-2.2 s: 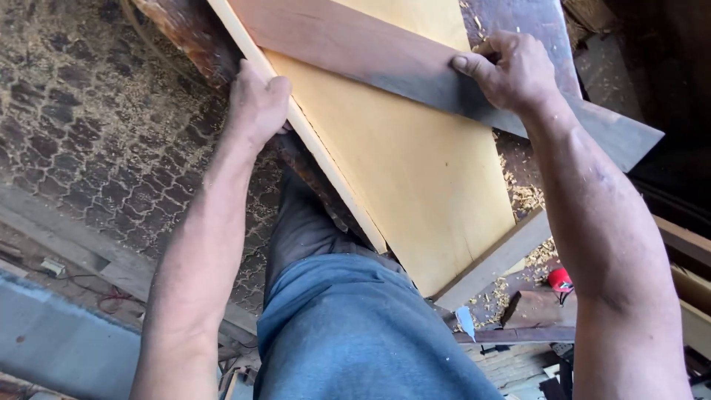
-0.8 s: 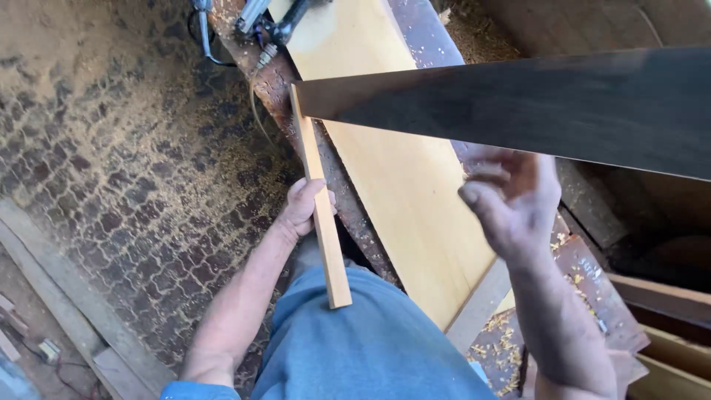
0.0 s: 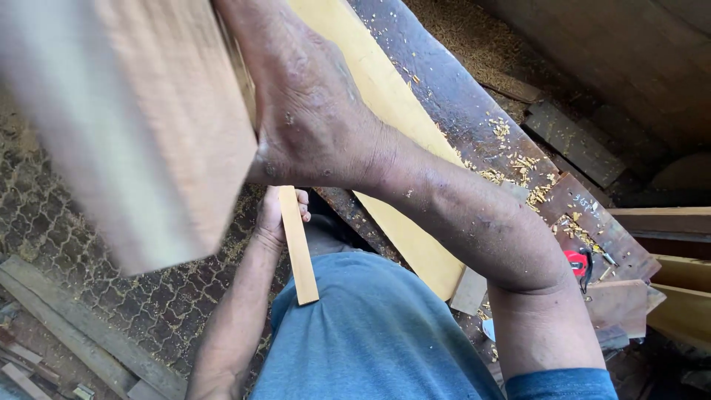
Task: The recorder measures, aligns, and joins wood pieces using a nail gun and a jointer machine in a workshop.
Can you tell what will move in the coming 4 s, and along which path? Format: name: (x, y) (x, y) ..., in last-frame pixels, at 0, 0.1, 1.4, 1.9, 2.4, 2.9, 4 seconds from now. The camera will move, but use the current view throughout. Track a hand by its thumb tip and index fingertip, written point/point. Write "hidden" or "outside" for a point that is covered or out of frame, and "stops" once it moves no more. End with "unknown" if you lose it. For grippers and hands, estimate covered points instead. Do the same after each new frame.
wooden angle jig (dark blade joined to a pale strip): (144, 78) (178, 75) (370, 100) (378, 97) (375, 95) (379, 96) (392, 103)
left hand: (278, 175)/(300, 187) (282, 179)/(297, 188) (339, 163)/(341, 175) (354, 182)/(348, 193) (358, 188)/(349, 197) (359, 189)/(354, 199) (351, 195)/(349, 205)
right hand: (218, 150)/outside (216, 144)/outside (497, 135)/(486, 142) (493, 134)/(484, 138) (494, 133)/(483, 137) (492, 131)/(480, 136) (462, 265)/(511, 261)

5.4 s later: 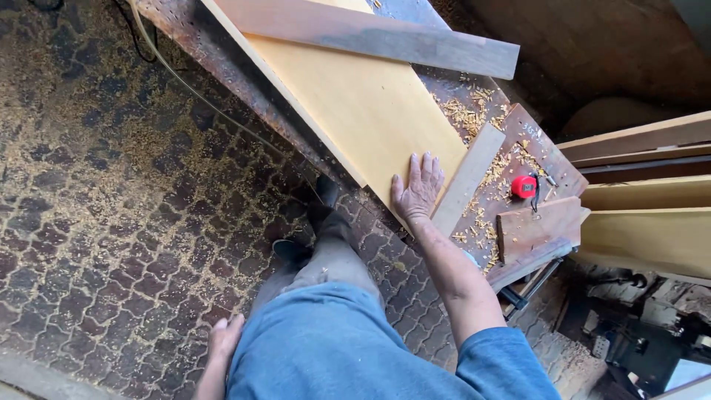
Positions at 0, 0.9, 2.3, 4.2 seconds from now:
left hand: (241, 313)/(229, 320) (231, 290)/(213, 293) (231, 218)/(214, 221) outside
right hand: (395, 178)/(417, 154) (395, 178)/(417, 155) (403, 176)/(423, 155) outside

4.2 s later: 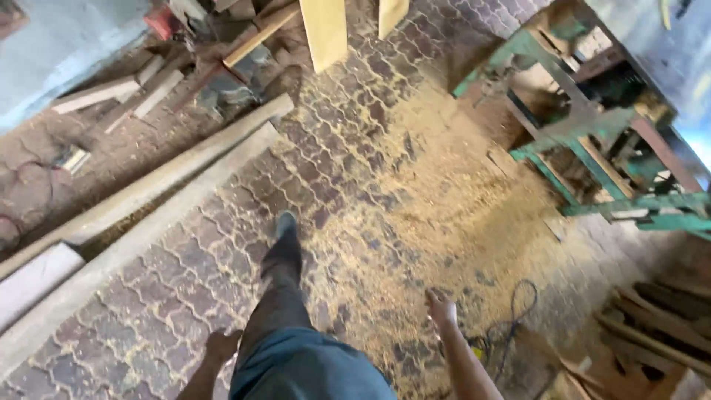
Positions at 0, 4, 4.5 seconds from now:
right hand: (423, 299)/(426, 291) outside unknown

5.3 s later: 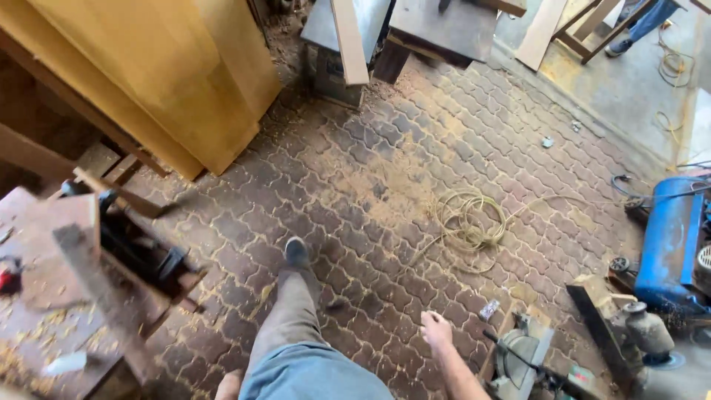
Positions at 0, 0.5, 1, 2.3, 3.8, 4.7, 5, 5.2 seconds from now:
light reddish-brown wooden plank: (347, 31) (347, 31) (335, 38) (352, 20) (311, 3) stops
left hand: (254, 369)/(250, 366) (297, 150)/(285, 151) (343, 76)/(335, 92) (368, 60)/(359, 73) (299, 40)/(296, 57) (297, 50)/(294, 63) (293, 47)/(297, 64) (289, 45)/(294, 60)
right hand: (423, 316)/(421, 315) (406, 292)/(402, 297) (447, 208)/(445, 213) (439, 126)/(440, 132) (407, 28)/(411, 33) stops

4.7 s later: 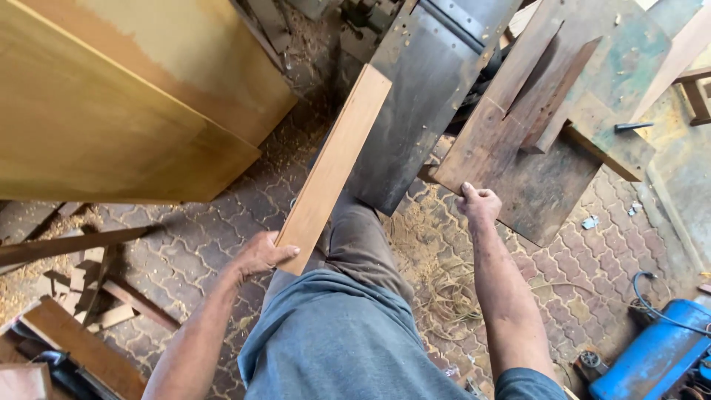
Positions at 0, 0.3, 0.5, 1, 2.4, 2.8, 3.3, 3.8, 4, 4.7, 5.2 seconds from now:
light reddish-brown wooden plank: (333, 169) (334, 170) (330, 168) (332, 165) (327, 155) (324, 157) (386, 171) (345, 170) (344, 171) (332, 155) (317, 162)
left hand: (297, 249)/(293, 244) (292, 248)/(296, 250) (287, 244)/(294, 245) (297, 249)/(292, 249) (299, 228)/(290, 220) (300, 215)/(297, 215) (358, 222)/(348, 225) (325, 224)/(313, 227) (324, 223)/(315, 223) (299, 199)/(312, 208) (292, 201)/(304, 210)

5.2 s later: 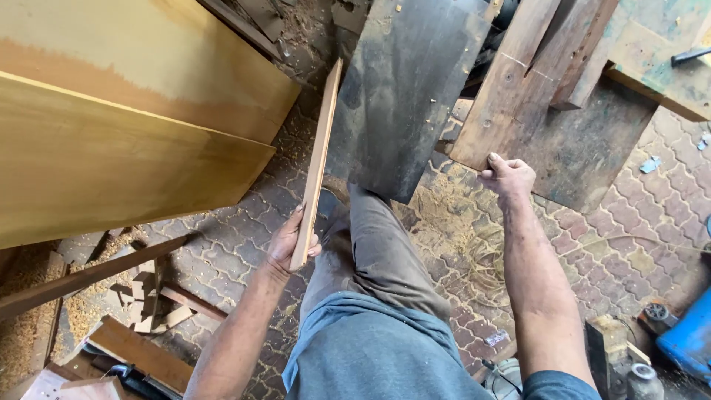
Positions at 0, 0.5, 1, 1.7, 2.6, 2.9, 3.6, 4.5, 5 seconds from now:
light reddish-brown wooden plank: (318, 163) (362, 166) (452, 173) (465, 164) (488, 109) (497, 96) (524, 52) outside outside
left hand: (298, 208)/(312, 215) (337, 226)/(343, 230) (416, 227)/(404, 230) (430, 222)/(425, 225) (462, 171)/(449, 180) (456, 199)/(453, 181) (464, 164)/(464, 155) (490, 99)/(495, 79) (499, 76)/(503, 55)
right hand: (492, 155)/(498, 166) (491, 156)/(494, 166) (484, 154)/(486, 156) (493, 149)/(491, 154) (453, 209)/(446, 222) (457, 196)/(449, 207) (493, 181)/(485, 180) (560, 166)/(588, 150) (559, 166)/(587, 149)

